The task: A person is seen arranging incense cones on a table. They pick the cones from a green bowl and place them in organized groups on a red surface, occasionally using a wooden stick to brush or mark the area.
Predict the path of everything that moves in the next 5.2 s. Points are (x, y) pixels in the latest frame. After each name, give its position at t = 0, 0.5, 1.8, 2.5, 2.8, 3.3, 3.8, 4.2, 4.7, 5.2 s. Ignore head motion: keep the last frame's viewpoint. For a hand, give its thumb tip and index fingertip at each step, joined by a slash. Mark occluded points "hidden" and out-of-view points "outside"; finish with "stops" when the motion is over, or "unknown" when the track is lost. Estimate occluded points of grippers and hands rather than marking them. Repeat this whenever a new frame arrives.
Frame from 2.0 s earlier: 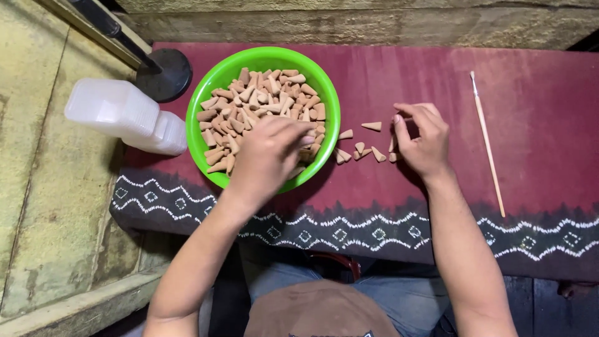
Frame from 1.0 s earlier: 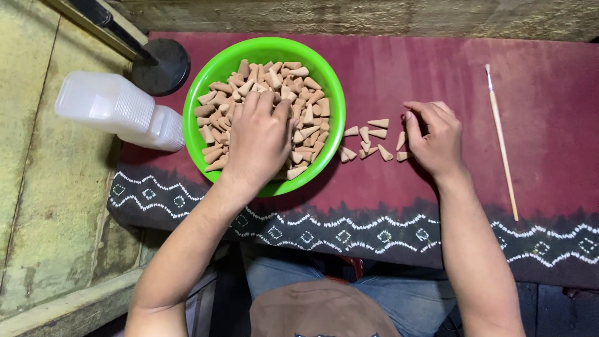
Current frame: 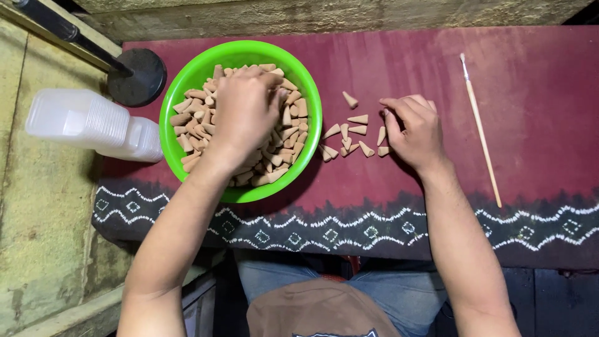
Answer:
left hand: (285, 96)/(283, 88) (271, 117)/(268, 99) (342, 103)/(349, 87) (266, 113)/(271, 98) (268, 109)/(272, 103) (329, 109)/(334, 93) (283, 140)/(281, 126) (284, 144)/(279, 138) (288, 141)/(285, 134) (286, 136)/(289, 130)
right hand: (388, 111)/(381, 104) (366, 122)/(363, 103) (384, 121)/(379, 116) (379, 117)/(375, 107) (378, 118)/(374, 106) stops

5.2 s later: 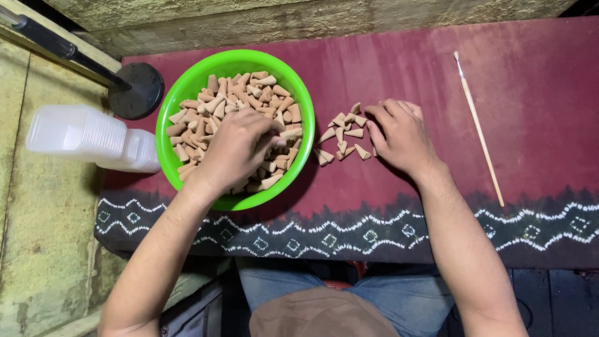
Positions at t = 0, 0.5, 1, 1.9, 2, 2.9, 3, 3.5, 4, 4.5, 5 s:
pale incense cone: (291, 134) (342, 133) (356, 134) (356, 133) (356, 133) hidden hidden hidden hidden hidden hidden
pale incense cone: hidden hidden hidden (267, 82) (267, 82) (267, 82) (267, 82) (267, 82) (296, 87) (354, 122) (354, 122)
left hand: (279, 142)/(282, 136) (330, 140)/(335, 133) (347, 130)/(352, 116) (270, 130)/(270, 116) (272, 129)/(277, 114) (341, 127)/(344, 122) (324, 104)/(329, 95) (256, 93)/(257, 80) (284, 93)/(290, 88) (263, 83)/(266, 72) (256, 102)/(259, 88)
right hand: (371, 124)/(367, 111) (359, 138)/(359, 118) (391, 99)/(385, 98) (382, 104)/(377, 102) (379, 105)/(374, 103) (385, 103)/(379, 102) (382, 106)/(376, 105) (378, 103)/(373, 102) (378, 102)/(373, 102) (379, 104)/(374, 103) (384, 104)/(380, 103)

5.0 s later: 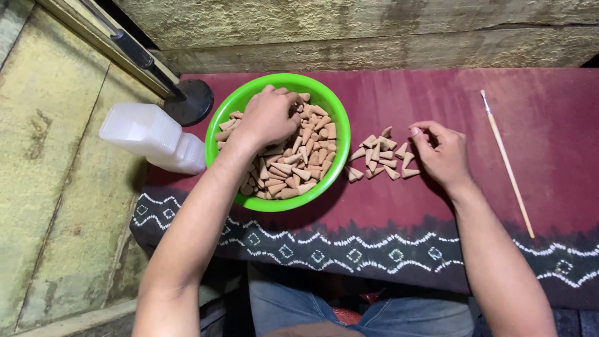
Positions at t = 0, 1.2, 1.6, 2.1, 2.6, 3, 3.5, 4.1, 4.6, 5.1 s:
left hand: (297, 116)/(300, 106) (378, 130)/(387, 113) (283, 134)/(283, 122) (288, 137)/(281, 128) (301, 119)/(294, 110) (299, 116)/(295, 111) (303, 118)/(300, 116) (321, 114)/(318, 106) (378, 122)/(387, 105) (274, 112)/(274, 104)

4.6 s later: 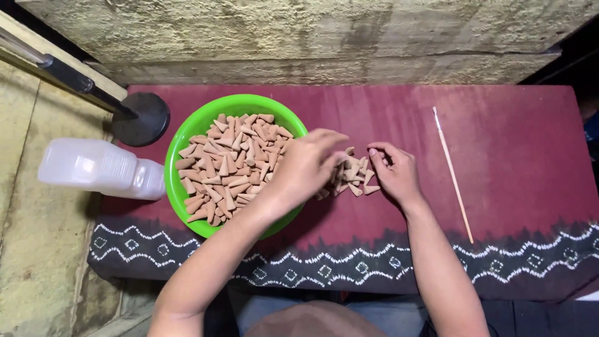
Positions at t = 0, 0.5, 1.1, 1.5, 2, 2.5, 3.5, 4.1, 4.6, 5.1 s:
left hand: (340, 155)/(347, 139) (236, 144)/(236, 135) (239, 145)/(236, 138) (223, 138)/(220, 130) (225, 138)/(221, 130) (227, 139)/(223, 131) (229, 140)/(227, 134) (230, 141)/(227, 133) (224, 138)/(221, 131) (228, 140)/(225, 133)
right hand: (373, 152)/(368, 148) (369, 153)/(364, 150) (300, 139)/(292, 133) (246, 144)/(232, 124) (254, 151)/(250, 133) (254, 155)/(250, 143) (250, 172)/(248, 161) (248, 156)/(244, 144) (244, 158)/(240, 144) (339, 147)/(338, 129)

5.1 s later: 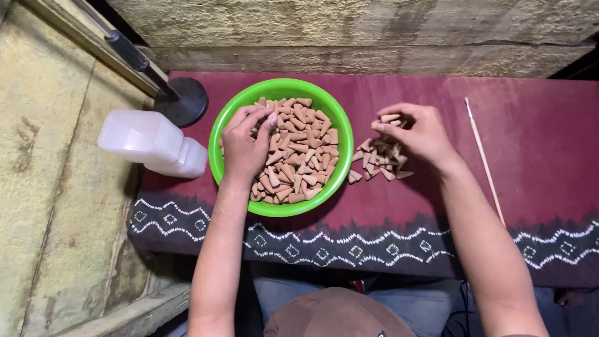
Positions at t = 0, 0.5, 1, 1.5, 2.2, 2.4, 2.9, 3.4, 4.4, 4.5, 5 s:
tan incense cone: (389, 118) (384, 128) (384, 128) (420, 125) hidden hidden hidden hidden hidden hidden hidden
tan incense cone: (394, 124) (376, 126) stops
pale incense cone: hidden hidden hidden hidden hidden (272, 140) (286, 145) (389, 136) hidden hidden hidden
left hand: (275, 118)/(272, 111) (288, 113)/(286, 106) (388, 129)/(392, 121) (398, 131)/(404, 119) (268, 133)/(268, 128) (279, 146)/(279, 138) (299, 150)/(298, 144) (363, 122)/(368, 111) (279, 147)/(278, 134) (281, 147)/(281, 136) (289, 139)/(291, 132)
right hand: (378, 129)/(377, 111) (393, 139)/(395, 123) (437, 123)/(435, 105) (427, 126)/(428, 112) (421, 130)/(417, 120) (421, 131)/(416, 121) (422, 129)/(418, 120) (425, 128)/(422, 119) (416, 131)/(412, 123) stops

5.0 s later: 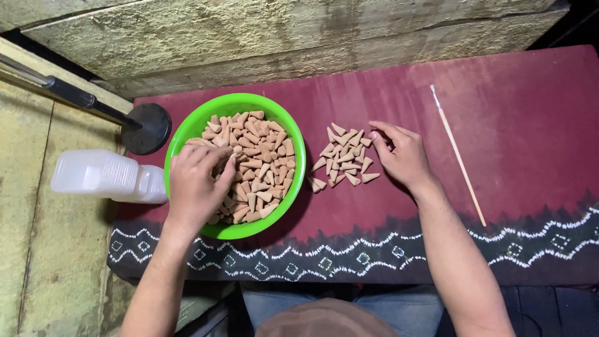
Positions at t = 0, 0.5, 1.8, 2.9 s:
left hand: (231, 161)/(232, 153) (318, 154)/(318, 136) (281, 150)/(285, 146) (203, 126)/(204, 123)
right hand: (374, 132)/(368, 123) (375, 133)/(370, 123) (312, 205)/(301, 186) (355, 150)/(352, 147)

